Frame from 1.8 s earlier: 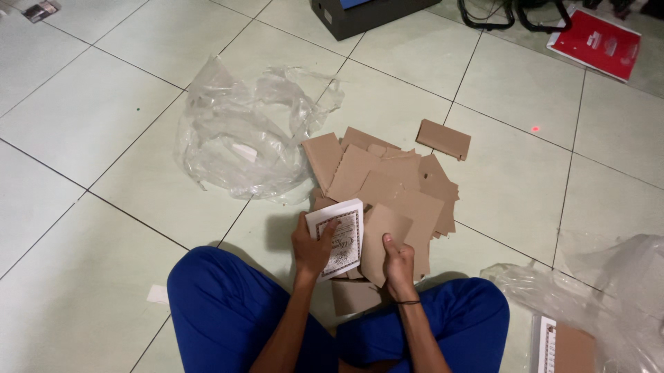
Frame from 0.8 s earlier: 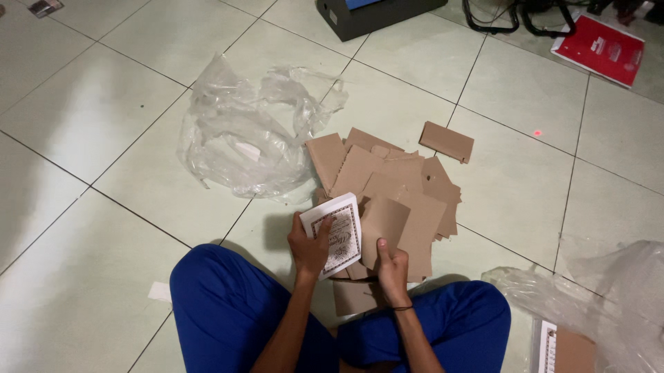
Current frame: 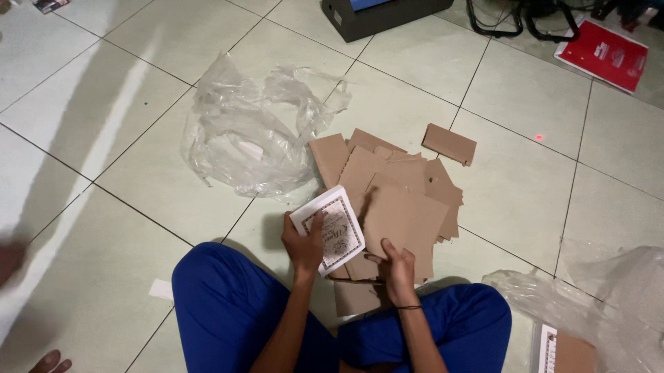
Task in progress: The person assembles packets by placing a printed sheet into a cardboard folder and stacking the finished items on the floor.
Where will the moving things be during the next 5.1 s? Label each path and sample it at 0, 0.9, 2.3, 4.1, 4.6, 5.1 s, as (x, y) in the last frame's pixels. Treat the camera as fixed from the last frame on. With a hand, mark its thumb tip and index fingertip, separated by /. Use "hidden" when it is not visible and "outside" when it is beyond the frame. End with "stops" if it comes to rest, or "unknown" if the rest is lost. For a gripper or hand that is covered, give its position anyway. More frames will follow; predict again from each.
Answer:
white booklet with ornate border: (331, 230) (330, 229) (368, 235) outside hidden hidden
white booklet with ornate border: (548, 350) (548, 350) (548, 350) (548, 350) (544, 359) (559, 329)
brown cardboard cover sheet: (576, 354) (576, 354) (576, 354) (576, 354) (572, 364) (562, 332)
left hand: (325, 219)/(313, 227) (321, 216)/(307, 226) (334, 226)/(325, 232) unknown
right hand: (387, 241)/(383, 247) (387, 247)/(382, 253) (387, 261)/(391, 246) outside outside (554, 357)/(574, 366)

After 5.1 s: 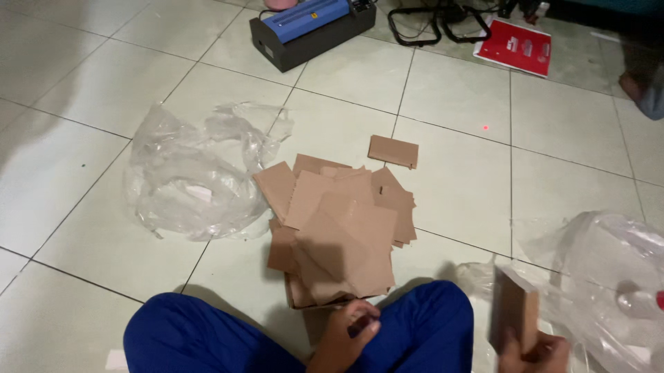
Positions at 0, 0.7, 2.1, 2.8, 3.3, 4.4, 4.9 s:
white booklet with ornate border: (513, 311) (302, 250) (300, 250) (308, 265) (303, 268) (308, 274) (307, 275)
brown cardboard cover sheet: (516, 313) (292, 259) (320, 258) (341, 263) (341, 269) (347, 275) (348, 278)
left hand: (377, 329)/(377, 316) (269, 252)/(267, 247) (300, 257)/(293, 252) (304, 260)/(288, 248) (299, 260)/(286, 246) (302, 263)/(291, 252) (302, 263)/(292, 250)
right hand: (506, 341)/(524, 345) (320, 269)/(324, 256) (306, 287)/(318, 254) (350, 259)/(351, 278) (348, 258)/(355, 276) (354, 256)/(348, 261) (349, 253)/(348, 259)

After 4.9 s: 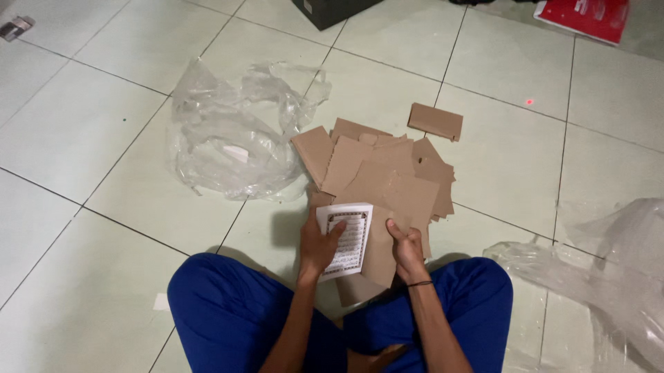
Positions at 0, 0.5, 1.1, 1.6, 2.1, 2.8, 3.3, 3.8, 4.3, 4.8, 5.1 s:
white booklet with ornate border: (344, 240) (342, 239) (343, 237) (343, 238) (341, 237) (336, 234) (335, 234) (334, 233) (330, 230) stops
brown cardboard cover sheet: (384, 247) (387, 244) (385, 239) (385, 240) (387, 236) (388, 231) (388, 224) (390, 223) (395, 221) (395, 213) (398, 215)
left hand: (345, 228)/(334, 215) (341, 225)/(328, 216) (342, 224)/(327, 208) (340, 226)/(329, 216) (339, 225)/(325, 219) (332, 223)/(317, 224) (328, 221)/(316, 224) (325, 221)/(313, 224) (322, 220)/(309, 224) stops
right hand: (389, 222)/(387, 227) (389, 217)/(398, 225) (384, 231)/(381, 230) (382, 231)/(380, 230) (387, 229)/(381, 236) (377, 237)/(382, 246) (388, 238)/(390, 250) (389, 230)/(385, 234) (390, 228)/(388, 231) (376, 234)/(376, 236) (380, 235)/(379, 234)

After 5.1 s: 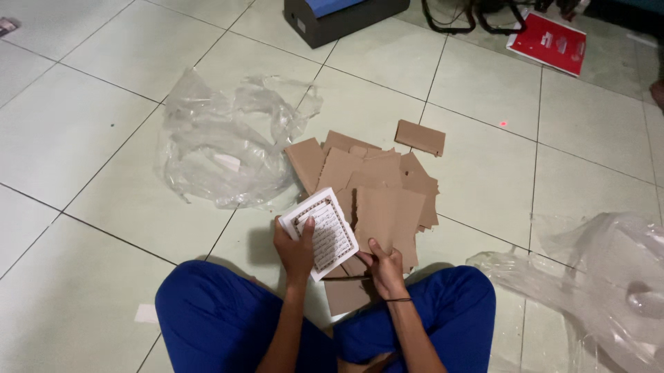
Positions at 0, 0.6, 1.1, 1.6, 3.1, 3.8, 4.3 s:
white booklet with ornate border: (323, 233) (323, 235) (328, 236) (366, 268) (339, 239) (345, 243) (339, 242)
brown cardboard cover sheet: hidden hidden hidden (370, 251) (355, 238) (372, 247) (379, 246)
left hand: (315, 223)/(301, 228) (320, 224)/(293, 218) (323, 225)/(307, 223) (366, 276)/(374, 260) (340, 224)/(337, 231) (336, 226)/(332, 236) (348, 230)/(323, 222)
right hand: (371, 241)/(369, 241) (367, 240)/(388, 245) (383, 240)/(383, 247) (386, 240)/(364, 247) (336, 258)/(365, 228) (359, 254)/(365, 237) (388, 238)/(384, 248)

